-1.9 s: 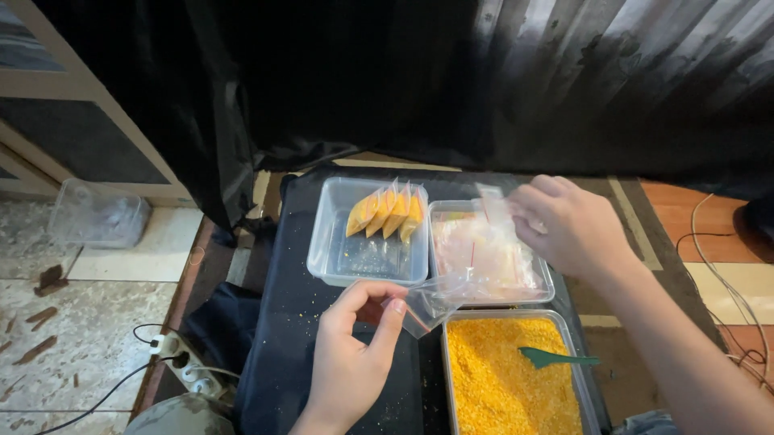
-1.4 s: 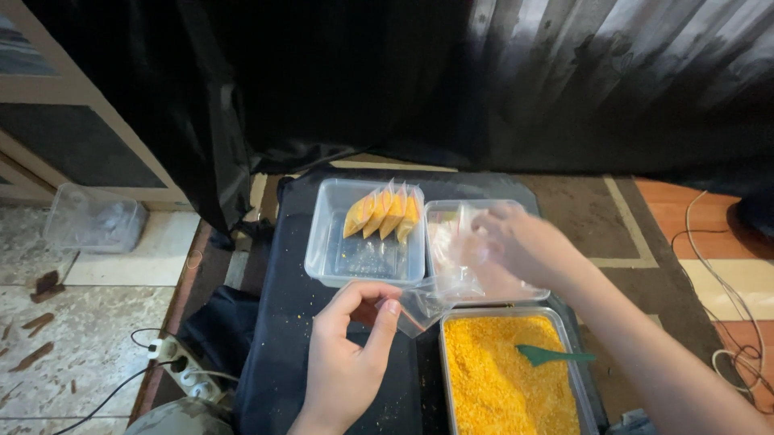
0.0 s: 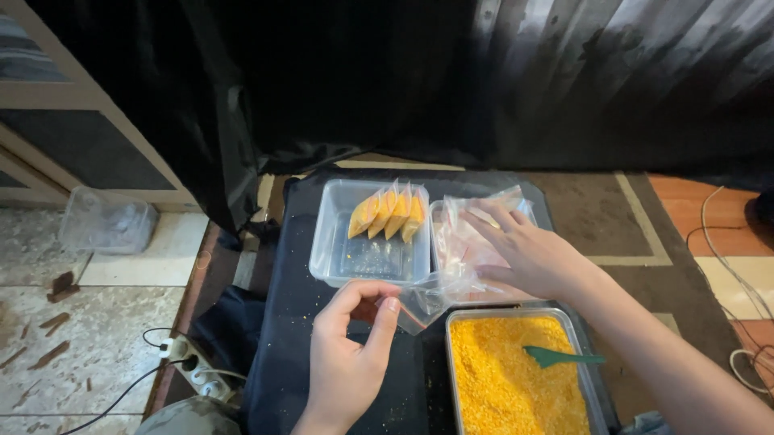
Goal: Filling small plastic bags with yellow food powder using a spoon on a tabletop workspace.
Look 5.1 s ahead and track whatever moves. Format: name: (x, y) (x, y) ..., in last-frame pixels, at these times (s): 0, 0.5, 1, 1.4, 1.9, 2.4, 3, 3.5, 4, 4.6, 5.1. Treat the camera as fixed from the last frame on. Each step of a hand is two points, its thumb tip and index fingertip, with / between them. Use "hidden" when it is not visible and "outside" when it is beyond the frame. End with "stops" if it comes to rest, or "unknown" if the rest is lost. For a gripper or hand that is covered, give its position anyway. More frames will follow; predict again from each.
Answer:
small clear zip bag: (429, 301) (436, 303) (435, 303) (435, 306) (458, 334) (485, 353) (492, 329) (446, 330) (449, 329) (469, 344) (474, 344)
empty clear zip bag with red seal: (493, 215) (488, 224) (484, 220) (483, 228) (495, 230) stops
left hand: (393, 298)/(402, 294) (400, 302)/(408, 298) (400, 303)/(407, 300) (402, 303)/(410, 301) (420, 315)/(426, 296) (441, 328)/(438, 305) (441, 328)/(442, 342) (487, 376)/(470, 376) (487, 373)/(472, 374) (454, 355)/(433, 309) (463, 362)/(439, 310)
right hand: (476, 272)/(462, 214) (479, 245)/(470, 237) (491, 223)/(490, 207) (481, 236)/(480, 222) (494, 341)/(481, 316) (529, 339)/(523, 352) (552, 315)/(542, 297) (485, 365)/(475, 363) (485, 361)/(480, 361) (512, 339)/(496, 332) (520, 344)/(500, 313)

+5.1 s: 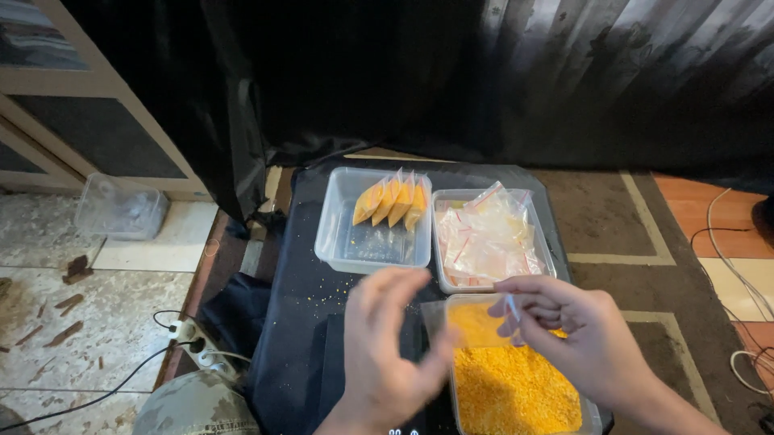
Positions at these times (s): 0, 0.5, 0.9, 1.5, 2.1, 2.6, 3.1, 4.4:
small clear zip bag: (469, 320) (463, 332) (463, 332) (479, 319) (474, 371) (435, 327) (439, 328) (459, 354)
green plastic spoon: (552, 341) (552, 341) (552, 341) (552, 341) (552, 341) (552, 341) (532, 315) (549, 308)
left hand: (456, 330)/(435, 283) (488, 353)/(456, 302) (487, 349)/(456, 304) (435, 308)/(430, 278) (498, 384)/(502, 362) (455, 328)/(450, 303) (461, 334)/(453, 309) (485, 369)/(476, 334)
right hand: (513, 320)/(494, 292) (497, 328)/(488, 308) (485, 336)/(484, 345) (524, 343)/(522, 354) (523, 397)/(522, 385) (573, 355)/(555, 314) (548, 329)/(521, 316) (596, 315)/(555, 308)

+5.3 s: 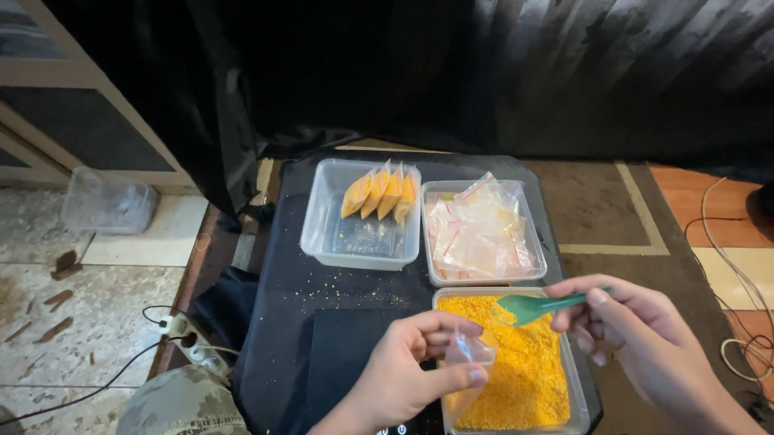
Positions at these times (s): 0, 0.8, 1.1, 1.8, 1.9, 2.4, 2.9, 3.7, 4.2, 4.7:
green plastic spoon: (547, 303) (513, 332) (543, 308) (513, 327) (508, 337) (546, 308) (530, 312) (539, 320) (520, 317) (514, 324)
right hand: (588, 295)/(546, 297) (528, 324)/(496, 326) (577, 296)/(537, 298) (540, 326)/(505, 322) (525, 332)/(491, 331) (588, 294)/(545, 298) (565, 306)/(526, 306) (583, 312)/(536, 311) (558, 310)/(519, 310) (543, 309)/(508, 316)

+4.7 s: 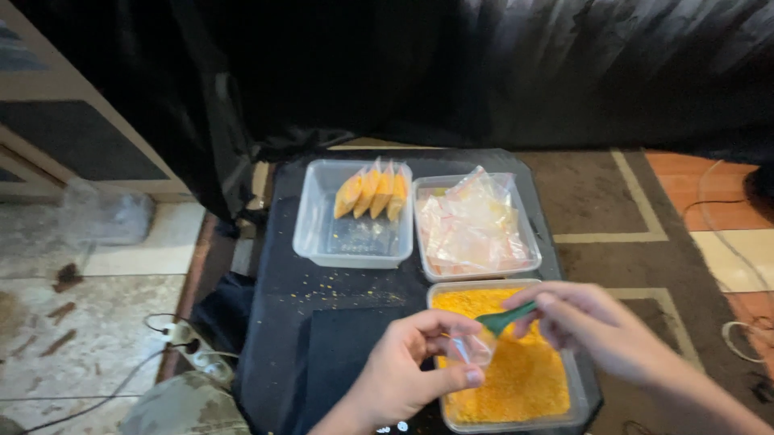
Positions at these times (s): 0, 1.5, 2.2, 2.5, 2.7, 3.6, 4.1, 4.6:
small clear zip bag: (467, 358) (472, 356) (475, 355) (471, 356) (469, 352) (482, 365) (478, 364) (473, 361)
green plastic spoon: (510, 315) (535, 301) (529, 328) (558, 308) (536, 329) (537, 340) (524, 339) (558, 310)
left hand: (482, 373)/(481, 331) (491, 375)/(478, 331) (498, 381)/(483, 332) (492, 376)/(479, 329) (489, 372)/(475, 327) (507, 393)/(493, 341) (499, 387)/(487, 340) (499, 386)/(483, 339)
right hand: (539, 299)/(505, 308) (571, 285)/(532, 293) (586, 325)/(535, 326) (596, 297)/(553, 302) (557, 308)/(530, 323) (602, 345)/(546, 338) (548, 322)/(517, 335) (602, 289)/(555, 300)

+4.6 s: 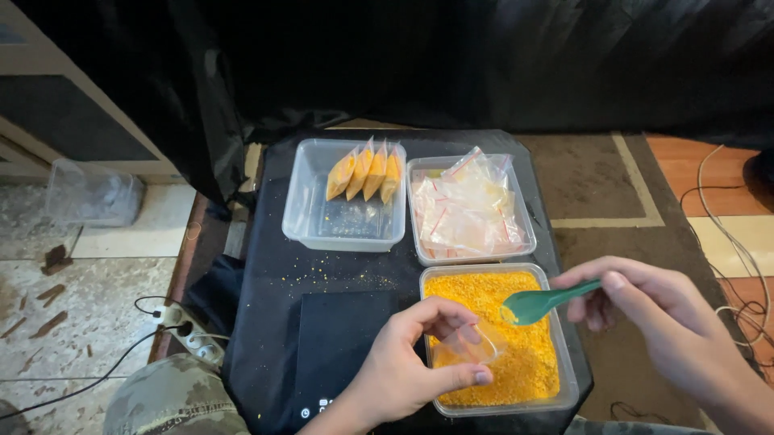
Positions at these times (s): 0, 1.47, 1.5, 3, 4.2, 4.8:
green plastic spoon: (553, 297) (530, 310) (526, 312) (545, 284) (540, 303) (508, 299)
right hand: (599, 277)/(550, 287) (597, 308)/(543, 302) (597, 315)/(540, 310) (604, 286)/(551, 278) (601, 293)/(544, 290) (545, 296)/(505, 295)

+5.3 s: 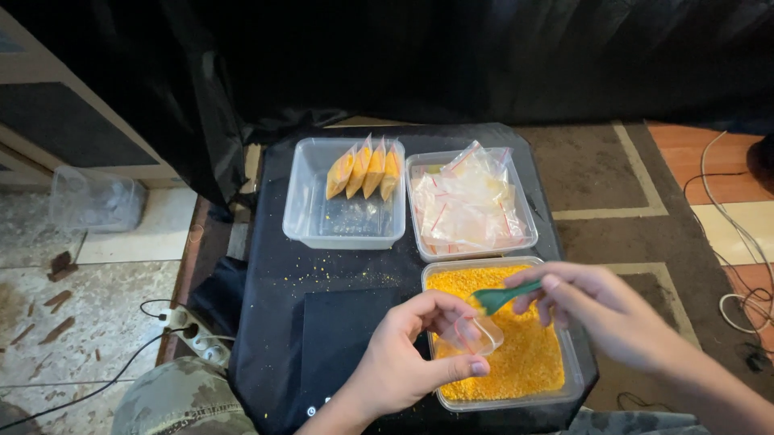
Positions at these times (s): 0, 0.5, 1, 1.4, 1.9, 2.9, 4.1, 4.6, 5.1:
small clear zip bag: (467, 341) (467, 342) (433, 298) (456, 312) (453, 345) (477, 352) (471, 352) (470, 349) (480, 348)
green plastic spoon: (509, 292) (529, 307) (524, 289) (501, 307) (538, 276) (559, 275) (510, 292) (530, 285) (538, 309)
left hand: (489, 365)/(475, 318) (489, 366)/(476, 317) (451, 316)/(446, 263) (471, 336)/(467, 284) (468, 364)/(460, 311) (499, 377)/(480, 332) (485, 381)/(478, 330) (498, 372)/(476, 327) (503, 374)/(484, 326)
right hand: (544, 283)/(507, 287) (597, 313)/(541, 302) (565, 283)/(525, 280) (525, 298)/(491, 301) (582, 257)/(539, 263) (616, 265)/(564, 268) (537, 285)/(508, 287) (568, 262)/(534, 275) (597, 309)/(544, 306)

